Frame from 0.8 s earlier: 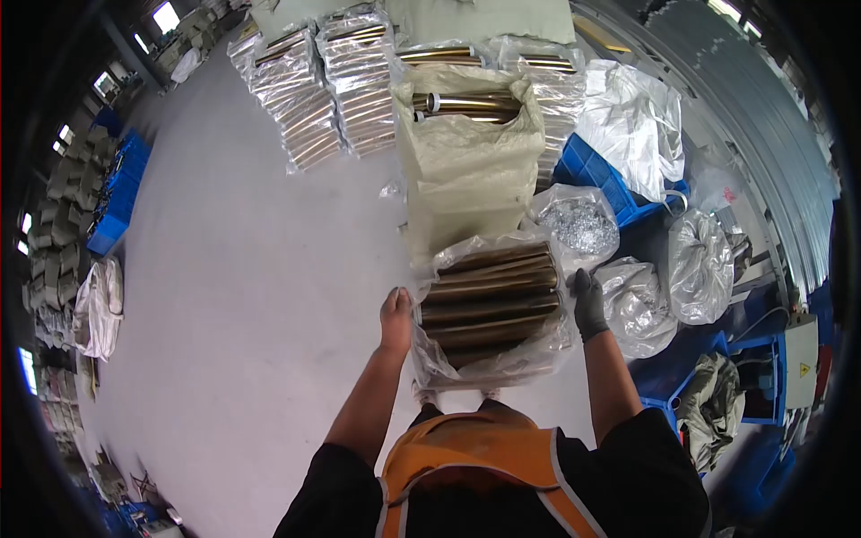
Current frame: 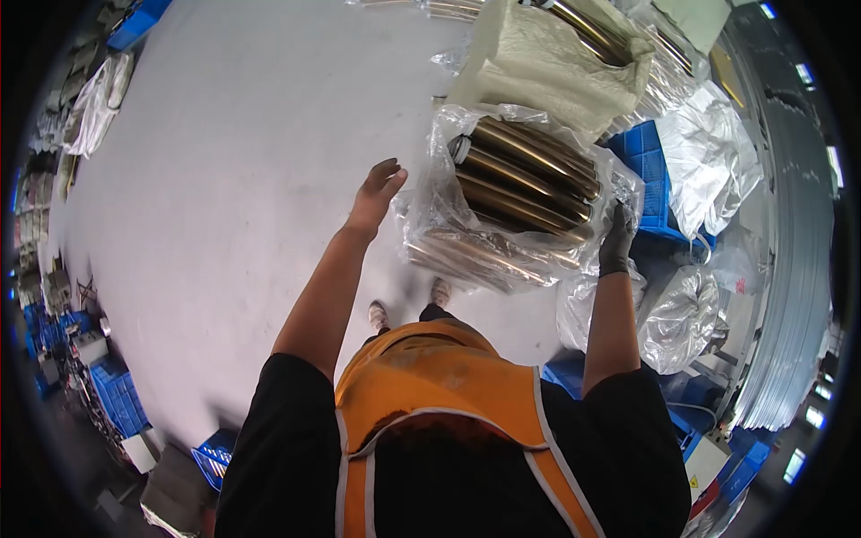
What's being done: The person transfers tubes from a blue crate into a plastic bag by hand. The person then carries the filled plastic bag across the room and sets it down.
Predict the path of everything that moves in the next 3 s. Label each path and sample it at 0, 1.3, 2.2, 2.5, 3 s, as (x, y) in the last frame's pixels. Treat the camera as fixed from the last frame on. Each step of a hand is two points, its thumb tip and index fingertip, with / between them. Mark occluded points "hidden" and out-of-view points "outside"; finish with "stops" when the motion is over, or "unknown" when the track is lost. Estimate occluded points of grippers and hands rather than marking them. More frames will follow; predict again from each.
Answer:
left hand: (408, 169)/(395, 157) (400, 193)/(391, 183) (266, 353)/(269, 347) (254, 389)/(258, 387) (230, 382)/(234, 380)
right hand: (622, 206)/(611, 200) (579, 189)/(586, 173) (429, 304)/(424, 290) (415, 308)/(416, 309) (305, 166)/(311, 166)

